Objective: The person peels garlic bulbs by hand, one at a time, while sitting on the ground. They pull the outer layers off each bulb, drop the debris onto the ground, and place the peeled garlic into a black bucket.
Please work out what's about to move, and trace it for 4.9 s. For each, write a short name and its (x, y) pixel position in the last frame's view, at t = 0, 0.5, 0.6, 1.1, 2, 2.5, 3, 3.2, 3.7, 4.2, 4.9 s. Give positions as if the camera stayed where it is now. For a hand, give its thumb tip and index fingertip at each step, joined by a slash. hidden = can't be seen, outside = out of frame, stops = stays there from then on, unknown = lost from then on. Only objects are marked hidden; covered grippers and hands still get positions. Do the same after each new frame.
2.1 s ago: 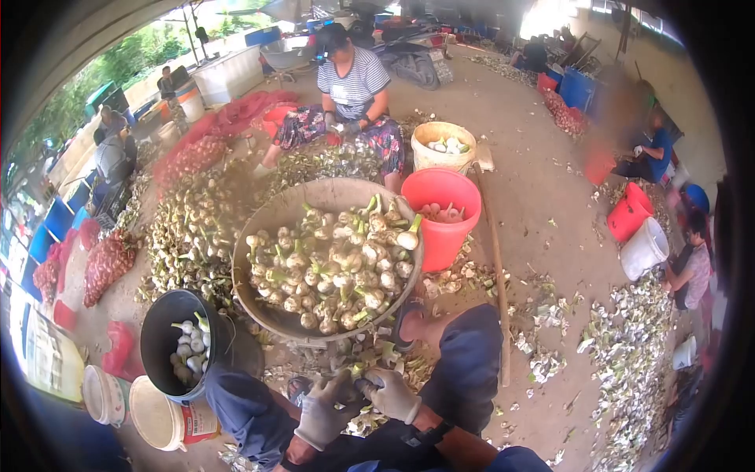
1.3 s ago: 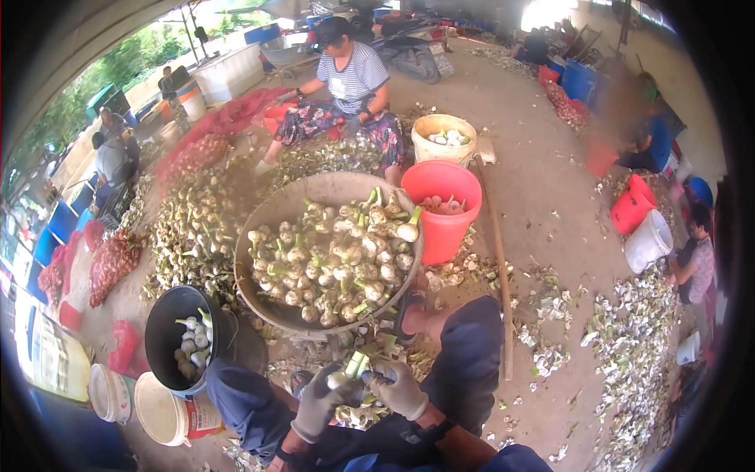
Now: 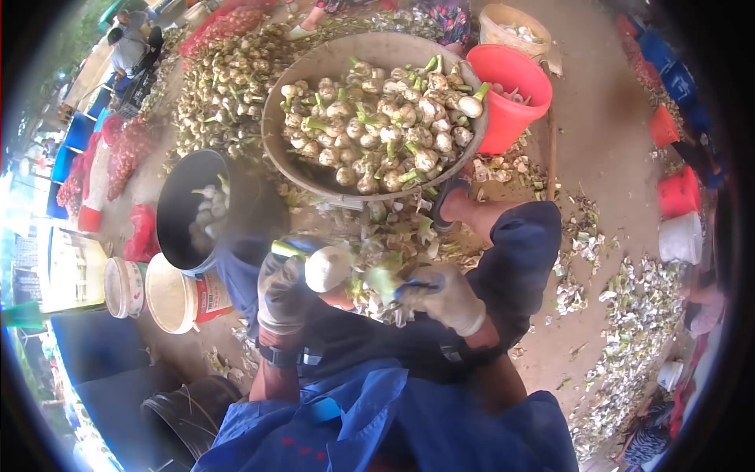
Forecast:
garlic bulb with green stalk: (327, 269) (207, 233) (179, 222) hidden hidden hidden hidden hidden hidden hidden hidden
garlic bulb with green stalk: (328, 157) (328, 157) (328, 157) (332, 152) (390, 260) (387, 271) (387, 279) (392, 281) (400, 255) (388, 277) (342, 270)
small blue-handled knife: (413, 288) (395, 270) (397, 269) (406, 261) (406, 260) (411, 266) (426, 265) (435, 269) (444, 257) (450, 268) (422, 274)
left hand: (292, 264)/(313, 241) (206, 257)/(208, 232) (185, 248)/(188, 229) (329, 168)/(330, 143) (395, 280)/(383, 243) (395, 293)/(386, 246) (387, 299)/(392, 254) (392, 300)/(393, 248) (396, 263)/(384, 232) (384, 266)/(380, 256) (338, 260)/(334, 242)
right hand: (401, 292)/(403, 286) (384, 285)/(383, 270) (386, 282)/(385, 269) (389, 264)/(393, 260) (395, 259)/(399, 247) (394, 270)/(395, 257) (413, 275)/(409, 262) (411, 282)/(405, 256) (418, 264)/(417, 246) (424, 283)/(420, 265) (400, 318)/(388, 293)

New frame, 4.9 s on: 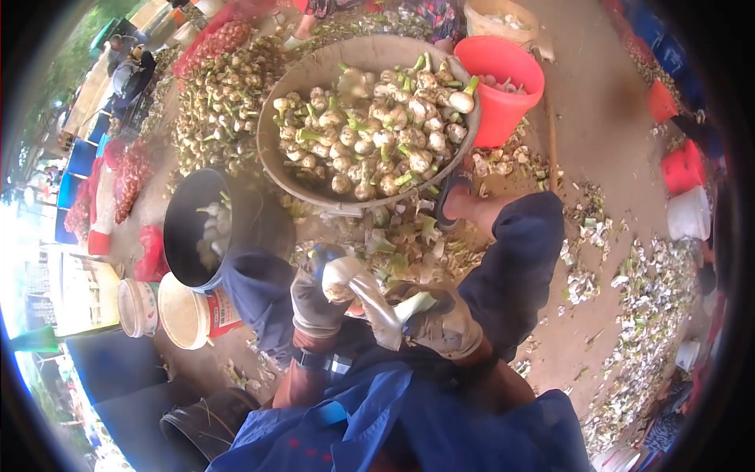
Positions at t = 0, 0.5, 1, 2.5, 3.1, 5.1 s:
garlic bulb with green stalk: (340, 278) (334, 251) (343, 278) hidden hidden hidden
garlic bulb with green stalk: hidden hidden hidden (343, 173) (376, 267) (377, 266)
small blue-handled knife: (420, 277) (398, 283) (411, 256) (414, 244) (407, 263) (439, 258)
left hand: (337, 269)/(331, 251) (316, 266)/(319, 252) (334, 283)/(339, 265) (333, 186)/(330, 182) (386, 292)/(375, 251) (353, 257)/(358, 249)
right hand: (399, 322)/(386, 298) (397, 278)/(404, 252) (413, 258)/(401, 239) (399, 249)/(401, 232) (393, 264)/(398, 264) (427, 270)/(413, 259)

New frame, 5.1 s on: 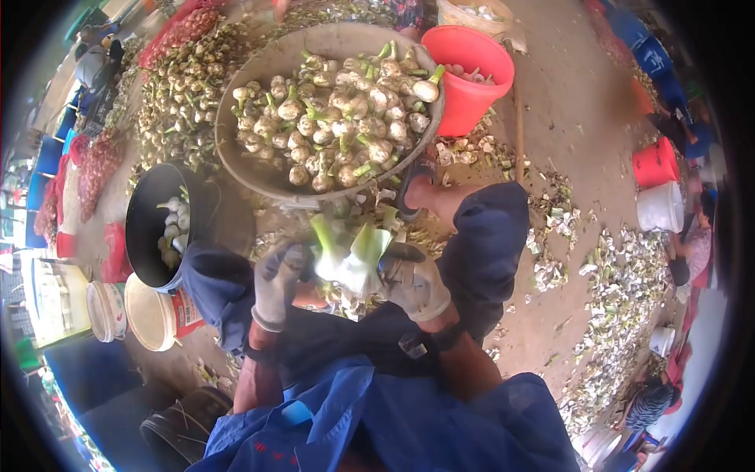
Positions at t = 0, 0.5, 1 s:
garlic bulb with green stalk: (334, 262) (281, 280) (248, 272)
left hand: (308, 253)/(314, 245) (251, 264)/(266, 251) (245, 268)/(235, 258)
right hand: (386, 265)/(371, 254) (424, 259)/(404, 240) (427, 248)/(425, 239)

